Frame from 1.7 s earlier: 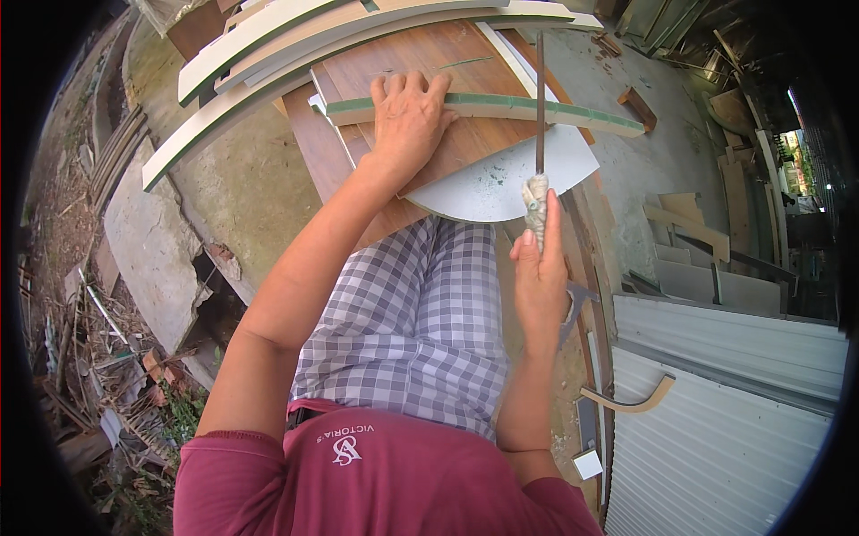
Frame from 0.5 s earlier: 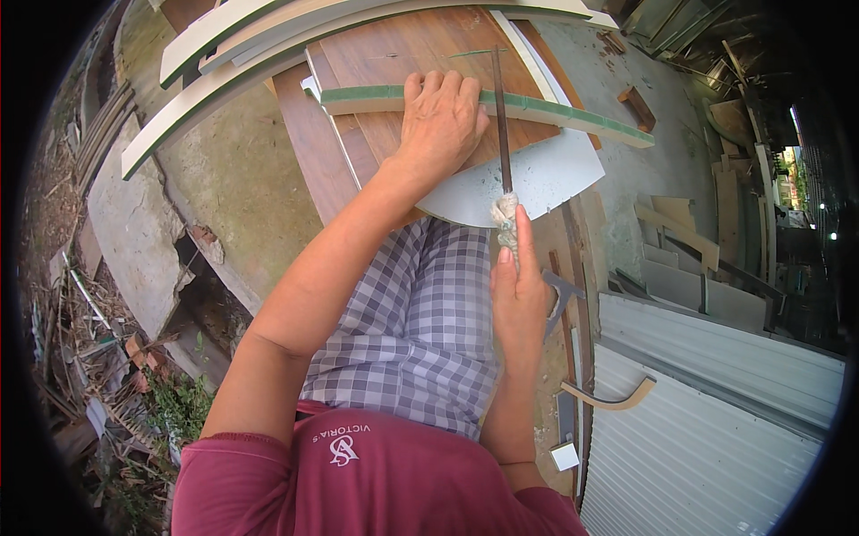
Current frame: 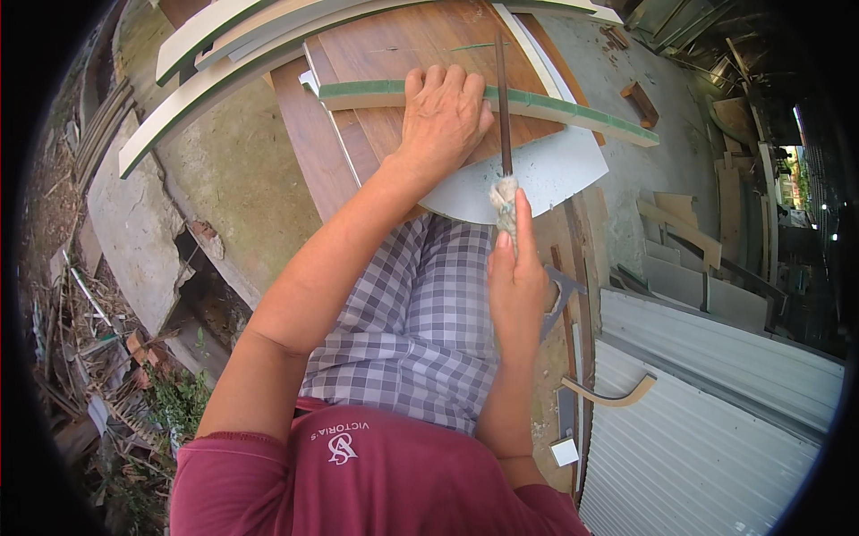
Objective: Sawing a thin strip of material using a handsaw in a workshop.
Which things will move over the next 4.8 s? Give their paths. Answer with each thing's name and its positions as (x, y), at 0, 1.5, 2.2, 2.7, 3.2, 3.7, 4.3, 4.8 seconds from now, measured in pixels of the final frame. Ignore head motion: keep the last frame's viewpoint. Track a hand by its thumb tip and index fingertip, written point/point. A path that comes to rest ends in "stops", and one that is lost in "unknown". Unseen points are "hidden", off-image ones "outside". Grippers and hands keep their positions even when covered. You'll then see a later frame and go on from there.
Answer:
narrow handsaw with cloth-wrapped handle: (506, 158) (509, 133) (501, 178) (501, 176) (498, 171) (500, 167) (506, 134) (507, 137)
right hand: (502, 241)/(516, 199) (502, 215)/(521, 170) (496, 255)/(517, 209) (498, 252)/(519, 205) (494, 247)/(512, 200) (500, 243)/(516, 198) (498, 222)/(514, 179) (500, 228)/(513, 186)

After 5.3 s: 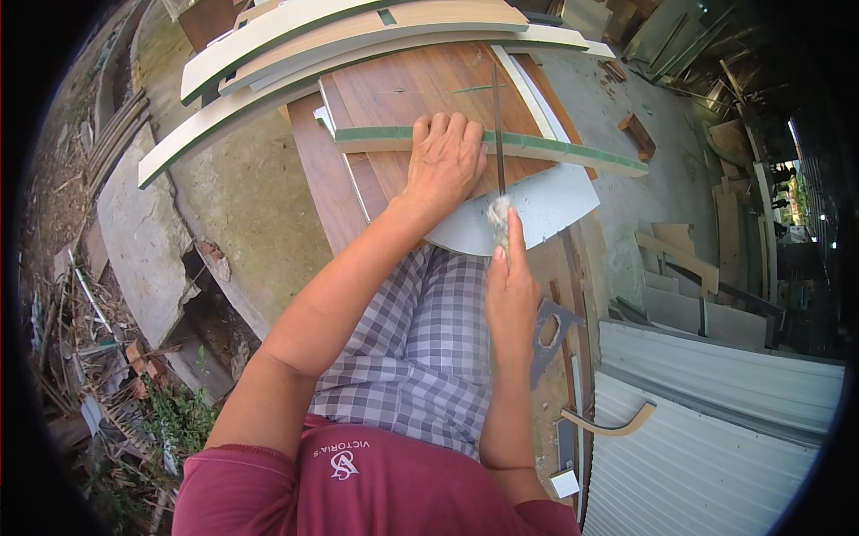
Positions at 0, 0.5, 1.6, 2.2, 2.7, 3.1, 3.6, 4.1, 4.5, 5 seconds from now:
narrow handsaw with cloth-wrapped handle: (501, 178) (504, 193) (483, 208) (485, 211) (483, 198) (486, 163) (484, 156) (482, 197) (463, 196) (482, 190)
long wooden strip with green edge: (493, 143) (491, 142) (540, 150) (536, 149) (537, 151) (538, 152) (538, 154) (537, 150) (515, 142) (534, 151)
left hand: (476, 148)/(476, 131) (478, 151)/(479, 133) (464, 146)/(465, 127) (458, 145)/(460, 124) (457, 147)/(461, 127) unknown
right hand: (499, 260)/(512, 218) (498, 269)/(514, 227) (474, 278)/(496, 238) (474, 276)/(503, 236) (473, 271)/(500, 231) (473, 240)/(501, 199) (475, 234)/(501, 193) (470, 275)/(500, 234) (462, 273)/(487, 231) (470, 268)/(500, 227)

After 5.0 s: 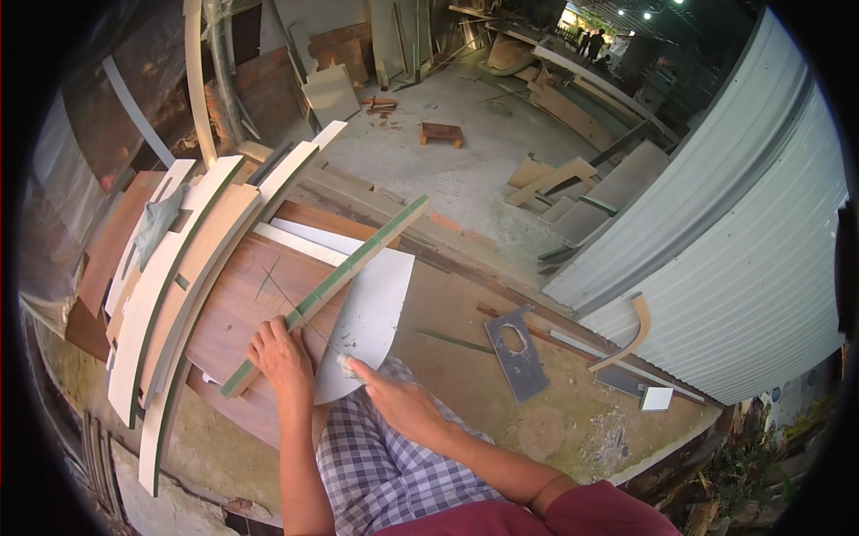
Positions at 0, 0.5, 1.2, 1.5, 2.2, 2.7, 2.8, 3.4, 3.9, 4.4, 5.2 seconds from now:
narrow handsaw with cloth-wrapped handle: (325, 343) (314, 339) (334, 354) (325, 347) (338, 358) (309, 326) (311, 327) (290, 337) (308, 331) (312, 334) (314, 335)
right hand: (368, 392)/(355, 354) (361, 386)/(348, 348) (377, 403)/(363, 366) (370, 397)/(355, 361) (380, 401)/(365, 365) (355, 360)/(338, 324) (350, 360)/(332, 324) (335, 367)/(318, 329) (347, 371)/(332, 331) stops

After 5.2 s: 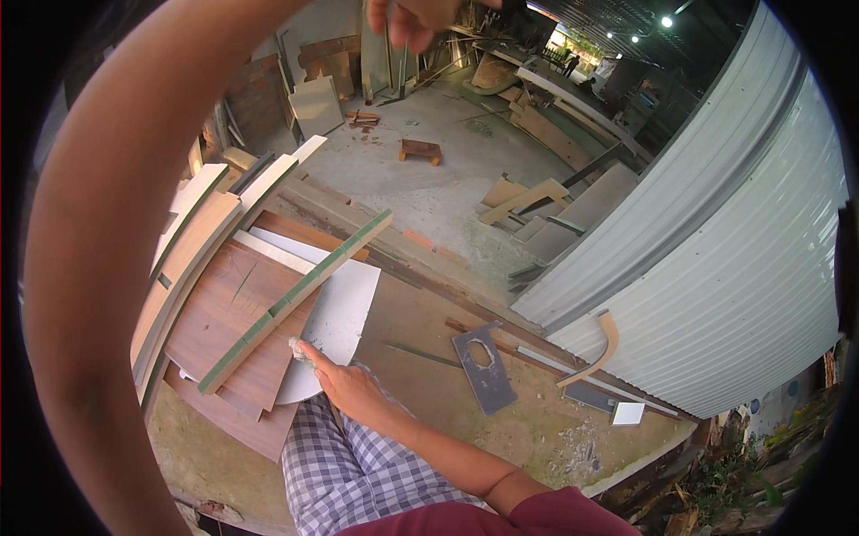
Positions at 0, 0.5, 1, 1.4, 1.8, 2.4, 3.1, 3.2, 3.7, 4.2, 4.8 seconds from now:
narrow handsaw with cloth-wrapped handle: (286, 336) (280, 330) (286, 331) (287, 333) (287, 333) (289, 323) (311, 272) (319, 265) (351, 318) (302, 339) (232, 280)
left hand: (413, 31)/outside (254, 345)/(250, 303) (256, 350)/(240, 325) (254, 344)/(242, 327) stops
right hand: (318, 373)/(308, 335) (318, 371)/(307, 334) (318, 373)/(308, 335) (318, 375)/(309, 338) (317, 376)/(309, 339) (324, 353)/(320, 308) (349, 316)/(345, 279) (353, 310)/(350, 272) (379, 372)/(378, 340) (337, 382)/(323, 348) (272, 311)/(256, 285)

